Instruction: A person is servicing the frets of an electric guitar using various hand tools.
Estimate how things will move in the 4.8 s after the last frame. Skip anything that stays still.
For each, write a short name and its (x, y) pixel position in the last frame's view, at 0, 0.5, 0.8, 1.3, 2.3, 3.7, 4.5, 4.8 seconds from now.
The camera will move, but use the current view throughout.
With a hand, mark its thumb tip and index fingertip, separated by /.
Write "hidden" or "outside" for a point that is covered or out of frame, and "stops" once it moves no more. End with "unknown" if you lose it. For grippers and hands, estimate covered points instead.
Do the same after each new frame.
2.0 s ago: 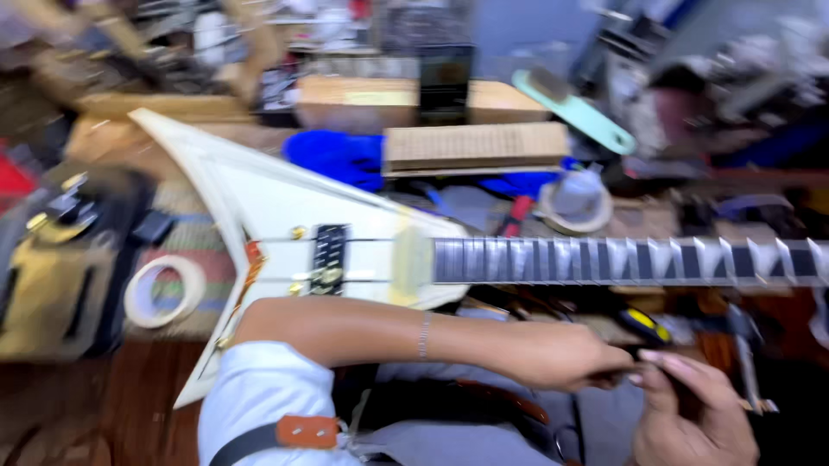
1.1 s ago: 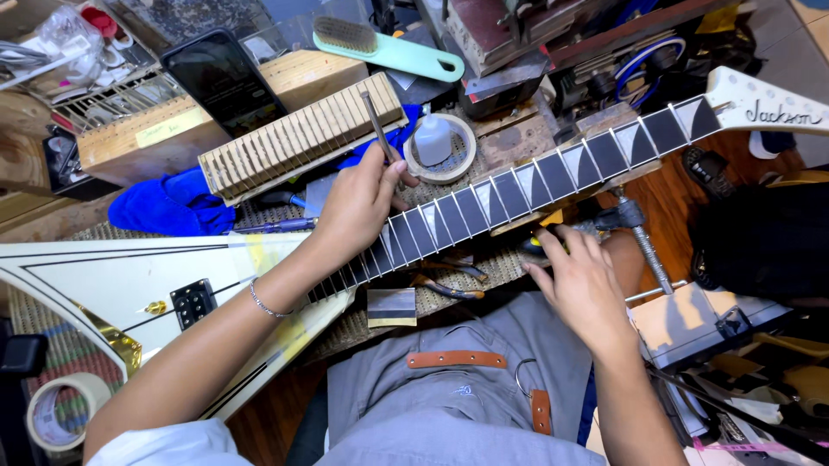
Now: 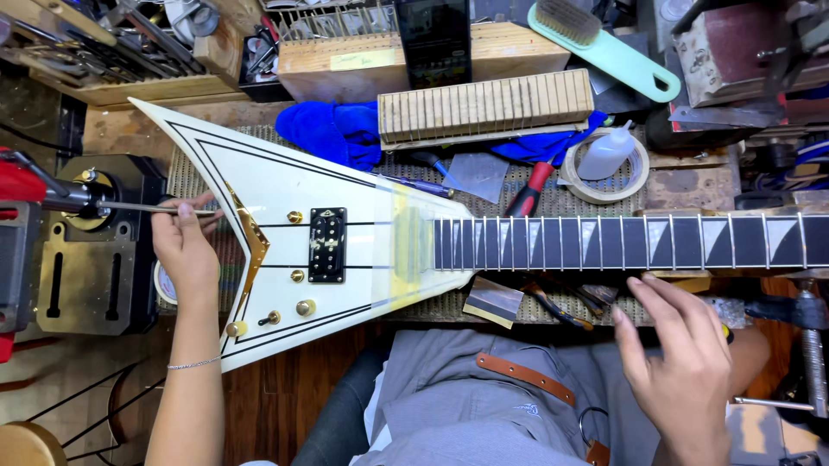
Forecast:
white Jackson V-shaped electric guitar: (412, 243) (412, 243) (411, 243) (418, 245) (444, 250) (457, 249) (466, 250) (475, 252)
steel rod fret punch: (155, 208) (177, 222) (189, 223) (205, 226) (228, 232) (236, 244) (254, 253) (261, 257)
left hand: (183, 206)/(193, 206) (198, 219)/(210, 219) (211, 223)/(224, 220) (228, 225)/(236, 228) (242, 230)/(253, 235) (254, 242)/(267, 243) (268, 252)/(281, 260) (277, 256)/(288, 266)
right hand: (622, 311)/(634, 283) (539, 274)/(529, 209) (537, 273)/(530, 210) (546, 275)/(537, 213) (573, 277)/(573, 214) (587, 279)/(585, 215) (597, 281)/(591, 213) (607, 280)/(602, 215)

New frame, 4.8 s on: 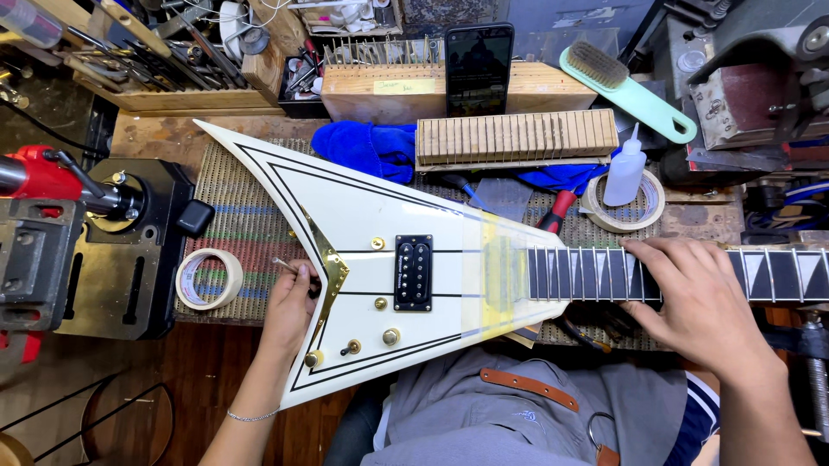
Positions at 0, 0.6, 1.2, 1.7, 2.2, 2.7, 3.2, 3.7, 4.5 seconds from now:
steel rod fret punch: (290, 268) (282, 268) (690, 215) (780, 213) (799, 221) (801, 230) (802, 239) (810, 257) hidden
hammer with black and yellow handle: hidden hidden (672, 330) (670, 380) outside outside outside outside outside
left hand: (306, 267)/(316, 277) (306, 254)/(316, 245) (733, 245)/(731, 240) (805, 239)/(788, 240) (809, 248)/(799, 239) (799, 260)/(794, 250) (797, 259)/(773, 246) (801, 275)/(777, 263) (810, 307)/(813, 311)
right hand: (630, 305)/(628, 243) (651, 354)/(673, 307) (672, 333)/(683, 323) (686, 409)/(691, 383) outside outside outside outside outside

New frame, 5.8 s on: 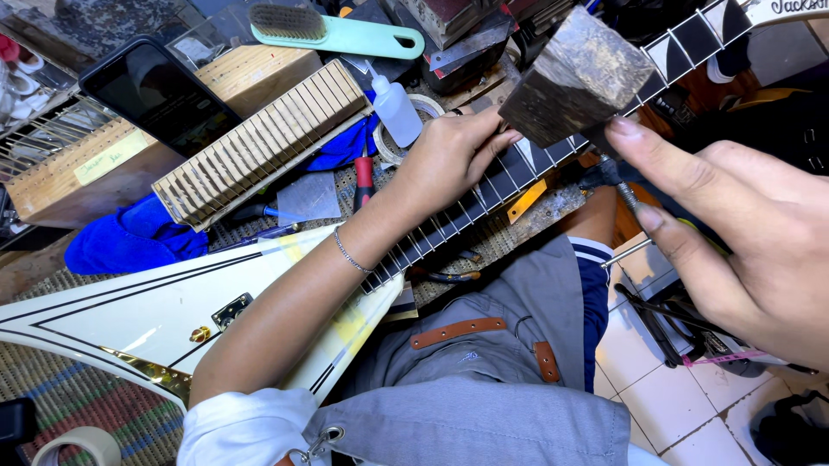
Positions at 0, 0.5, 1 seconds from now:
hammer with black and yellow handle: (596, 114) (584, 99) (618, 81)
right hand: (651, 206)/(622, 118) (646, 188)/(627, 88) (651, 190)/(621, 83)

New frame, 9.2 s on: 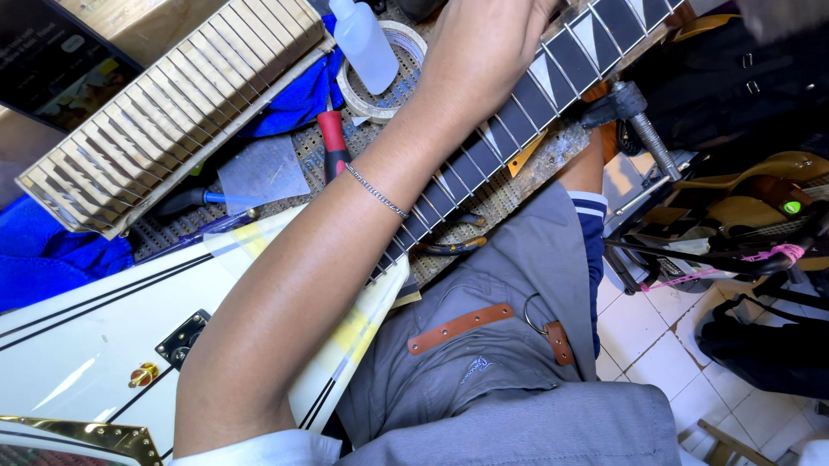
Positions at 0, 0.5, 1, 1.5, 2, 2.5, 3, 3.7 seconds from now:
steel rod fret punch: hidden hidden outside outside outside outside outside (614, 207)
hammer with black and yellow handle: hidden (590, 237) (562, 204) (541, 202) (531, 231) (504, 239) (491, 204) hidden

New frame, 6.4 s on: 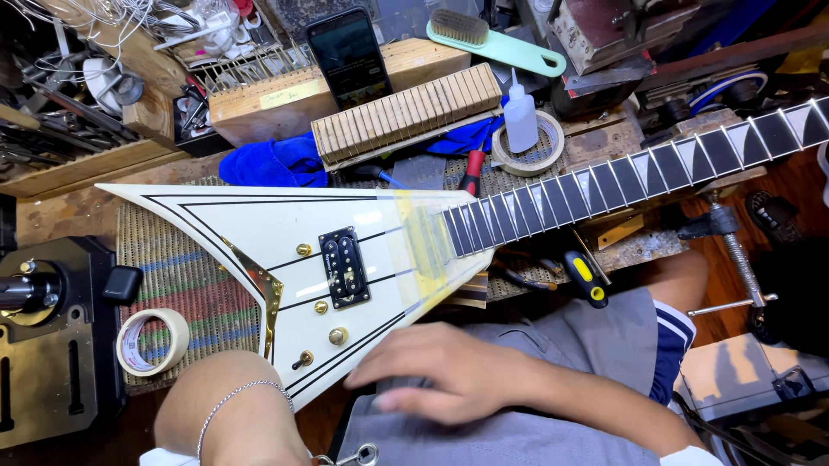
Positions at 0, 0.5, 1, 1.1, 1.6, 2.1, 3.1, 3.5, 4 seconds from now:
flat metal fret rocker: hidden hidden hidden hidden hidden hidden (615, 193) (614, 243) (606, 260)
right hand: (387, 404)/(356, 384) outside (495, 415)/(467, 404) (545, 361)/(514, 349) (638, 89)/(638, 59) (650, 76)/(658, 80) (630, 214)/(617, 232) (657, 228)/(612, 245) (612, 263)/(615, 291)

